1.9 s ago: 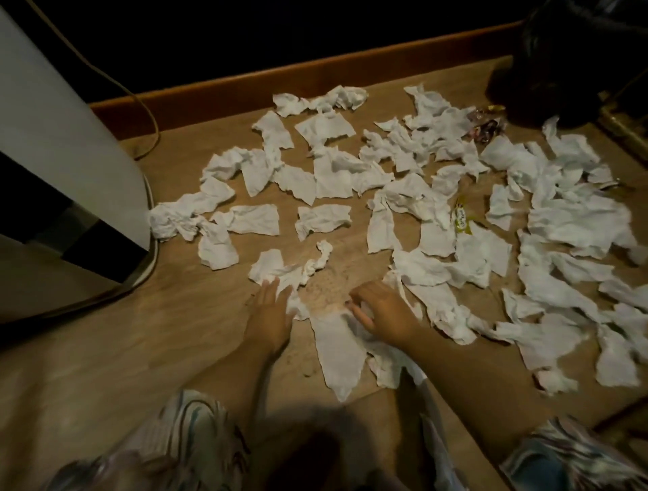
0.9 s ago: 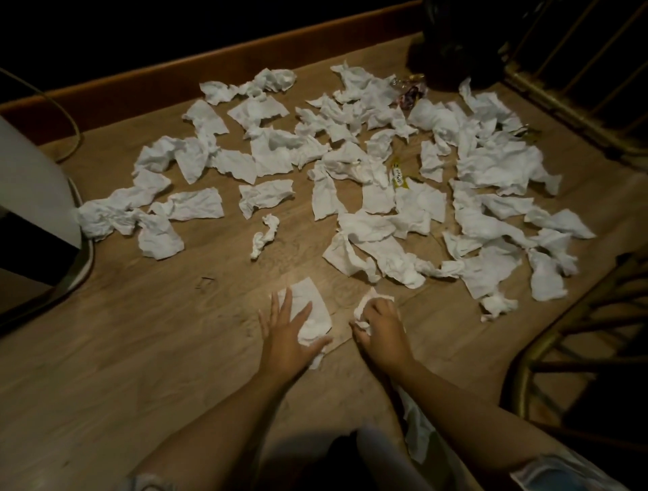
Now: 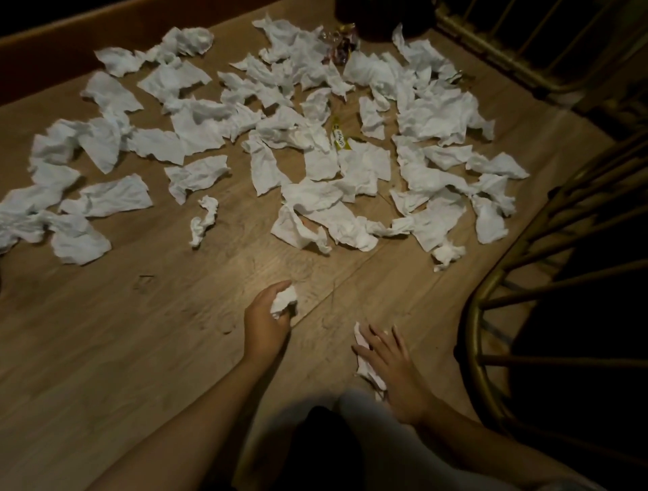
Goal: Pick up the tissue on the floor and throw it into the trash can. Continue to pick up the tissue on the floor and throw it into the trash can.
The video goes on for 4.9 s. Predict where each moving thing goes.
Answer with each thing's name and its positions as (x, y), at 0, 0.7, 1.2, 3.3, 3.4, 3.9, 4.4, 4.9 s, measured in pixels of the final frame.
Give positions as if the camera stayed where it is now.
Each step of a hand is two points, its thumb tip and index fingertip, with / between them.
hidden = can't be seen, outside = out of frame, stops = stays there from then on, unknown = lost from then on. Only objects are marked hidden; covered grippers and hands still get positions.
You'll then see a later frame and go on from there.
crumpled white tissue wad: (283, 300) (215, 239) (211, 220) outside outside outside hidden hidden
crumpled white tissue wad: (368, 362) (295, 213) (269, 245) outside outside outside hidden hidden
left hand: (290, 307)/(293, 284) (219, 239)/(211, 214) (218, 225)/(219, 212) outside outside outside outside (212, 47)/(216, 48)
right hand: (354, 393)/(351, 345) (290, 218)/(293, 226) (261, 246)/(258, 230) outside outside outside outside (250, 6)/(245, 9)

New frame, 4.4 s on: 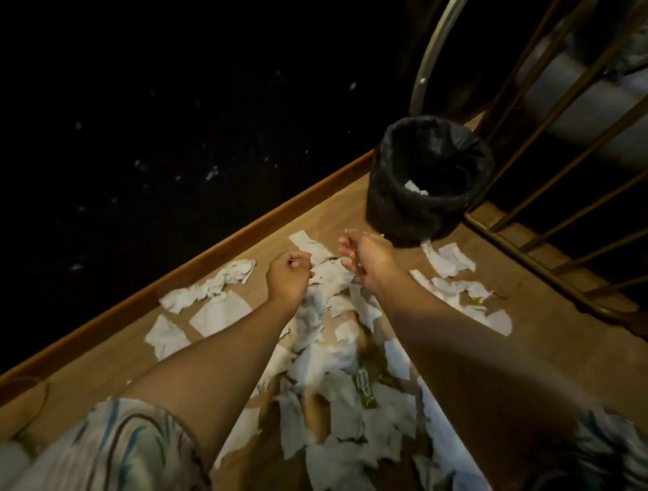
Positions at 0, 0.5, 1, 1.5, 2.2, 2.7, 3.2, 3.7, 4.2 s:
crumpled white tissue wad: hidden hidden hidden (168, 460) outside outside outside (128, 452) (121, 450)
crumpled white tissue wad: (234, 433) (234, 433) (234, 433) (222, 446) (198, 398) (192, 444) (173, 445) (172, 424) (134, 416)
left hand: (303, 260)/(312, 259) (251, 327)/(255, 324) (183, 430)/(183, 418) (176, 476)/(178, 468) (144, 490)/(132, 489) (142, 484)/(134, 480) (134, 471)/(111, 461) (121, 461)/(109, 455) (132, 447)/(115, 446)
right hand: (347, 234)/(341, 235) (285, 302)/(281, 300) (224, 380)/(224, 388) (223, 455)/(222, 435) (191, 420)/(198, 410) (175, 454)/(188, 447) (167, 469)/(163, 445) (169, 430)/(149, 411) (134, 431)/(131, 407)

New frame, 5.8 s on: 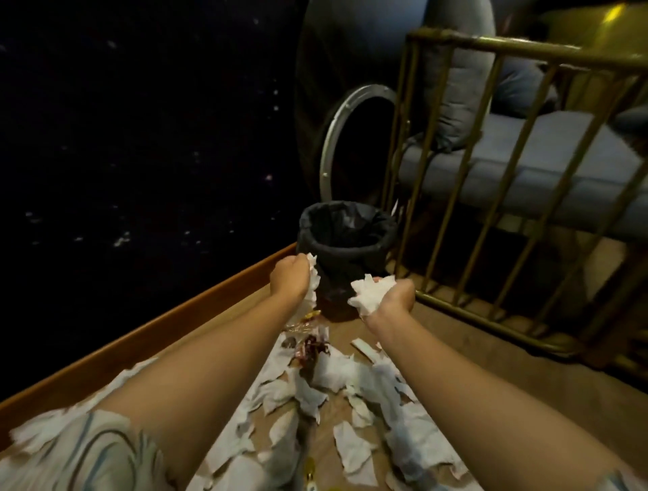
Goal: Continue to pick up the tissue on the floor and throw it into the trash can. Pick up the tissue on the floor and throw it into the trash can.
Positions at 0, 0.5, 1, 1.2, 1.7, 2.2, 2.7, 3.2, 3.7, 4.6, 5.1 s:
crumpled white tissue wad: (310, 281) (329, 227) (329, 239) (329, 239) (329, 239) hidden hidden hidden hidden hidden hidden
crumpled white tissue wad: (372, 293) (362, 220) hidden hidden hidden hidden hidden hidden hidden hidden hidden
crumpled white tissue wad: hidden hidden hidden hidden hidden (239, 488) outside (210, 425) (242, 453) (185, 430) outside
crumpled white tissue wad: hidden hidden hidden hidden hidden outside outside (276, 448) (267, 456) (276, 444) (182, 457)
left hand: (299, 257)/(309, 268) (322, 209)/(323, 213) (320, 230)/(314, 216) (317, 259)/(320, 249) (260, 381)/(268, 378) outside outside (227, 415)/(212, 423) (249, 475)/(242, 440) (202, 429)/(198, 415) (62, 488)/(54, 468)
right hand: (390, 280)/(377, 275) (375, 214)/(363, 211) (357, 240)/(358, 229) (349, 259)/(344, 252) (285, 336)/(270, 358) outside outside (284, 425)/(276, 432) (252, 472)/(270, 444) (262, 439)/(263, 427) (177, 470)/(166, 443)

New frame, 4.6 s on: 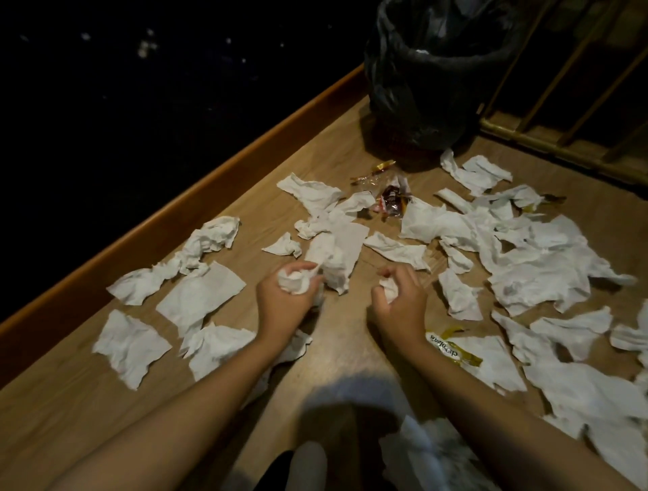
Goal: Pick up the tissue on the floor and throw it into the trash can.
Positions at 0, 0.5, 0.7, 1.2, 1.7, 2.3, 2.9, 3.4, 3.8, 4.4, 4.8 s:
crumpled white tissue wad: (296, 280) (170, 337) (203, 355) (265, 356) (345, 242) (487, 41) outside (445, 28) (413, 48) (413, 48) hidden
crumpled white tissue wad: (389, 290) (286, 303) (286, 304) (327, 341) (386, 229) (559, 78) (493, 24) (470, 40) (445, 56) stops
left hand: (318, 279)/(312, 266) (193, 332)/(179, 317) (228, 360)/(201, 355) (270, 358)/(270, 340) (354, 230)/(348, 220) outside outside outside (402, 12)/(403, 11) (292, 159)/(297, 155) (224, 264)/(224, 256)
right hand: (379, 286)/(379, 275) (290, 314)/(270, 293) (279, 331)/(272, 311) (329, 359)/(322, 331) (388, 247)/(382, 216) (607, 63)/(611, 36) outside/(502, 2) outside (469, 19)/(460, 25) (316, 137)/(307, 152) (270, 241)/(267, 234)

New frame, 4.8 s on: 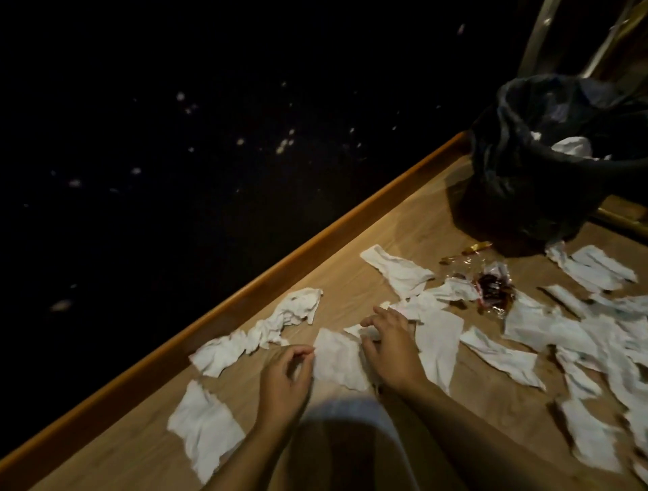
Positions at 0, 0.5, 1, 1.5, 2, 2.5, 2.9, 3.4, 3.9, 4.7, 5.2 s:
crumpled white tissue wad: (205, 427) (207, 409) (258, 423) (278, 343) (295, 356) (299, 372) (252, 362) (267, 348) (359, 366) (493, 203) (553, 101)
square white tissue: (340, 359) (334, 355) (360, 391) (368, 375) (377, 358) (370, 365) (365, 370) (435, 325) (422, 384) (557, 253) (564, 127)
left hand: (313, 353)/(316, 346) (254, 408)/(214, 396) (270, 403)/(265, 396) (293, 340)/(279, 318) (302, 362)/(301, 353) (316, 361)/(305, 360) (265, 356)/(259, 341) (290, 349)/(271, 332) (365, 362)/(368, 349) (521, 186)/(514, 189) (581, 53)/(548, 87)
right hand: (362, 331)/(358, 320) (318, 390)/(337, 347) (363, 399)/(352, 382) (362, 343)/(360, 318) (363, 359)/(377, 368) (389, 331)/(381, 305) (357, 370)/(355, 364) (422, 352)/(422, 321) (414, 379)/(414, 371) (617, 214)/(560, 234) (642, 102)/(599, 127)

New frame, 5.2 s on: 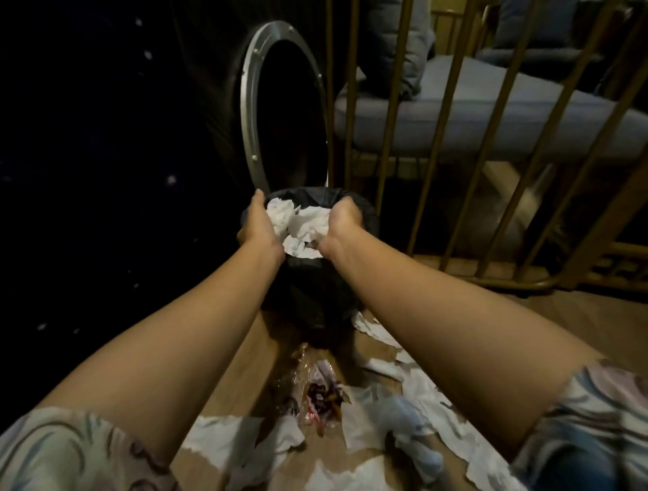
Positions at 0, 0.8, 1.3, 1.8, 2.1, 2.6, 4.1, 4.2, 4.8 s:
crumpled white tissue wad: (281, 217) (303, 247) (303, 247) hidden hidden hidden hidden hidden hidden
square white tissue: (312, 225) (330, 246) (330, 246) hidden hidden hidden hidden hidden hidden
left hand: (267, 187)/(272, 208) (343, 268)/(346, 257) (529, 376)/(535, 379) outside outside outside outside outside outside
right hand: (341, 201)/(333, 219) (414, 260)/(400, 262) (596, 386)/(577, 387) outside outside outside outside outside outside

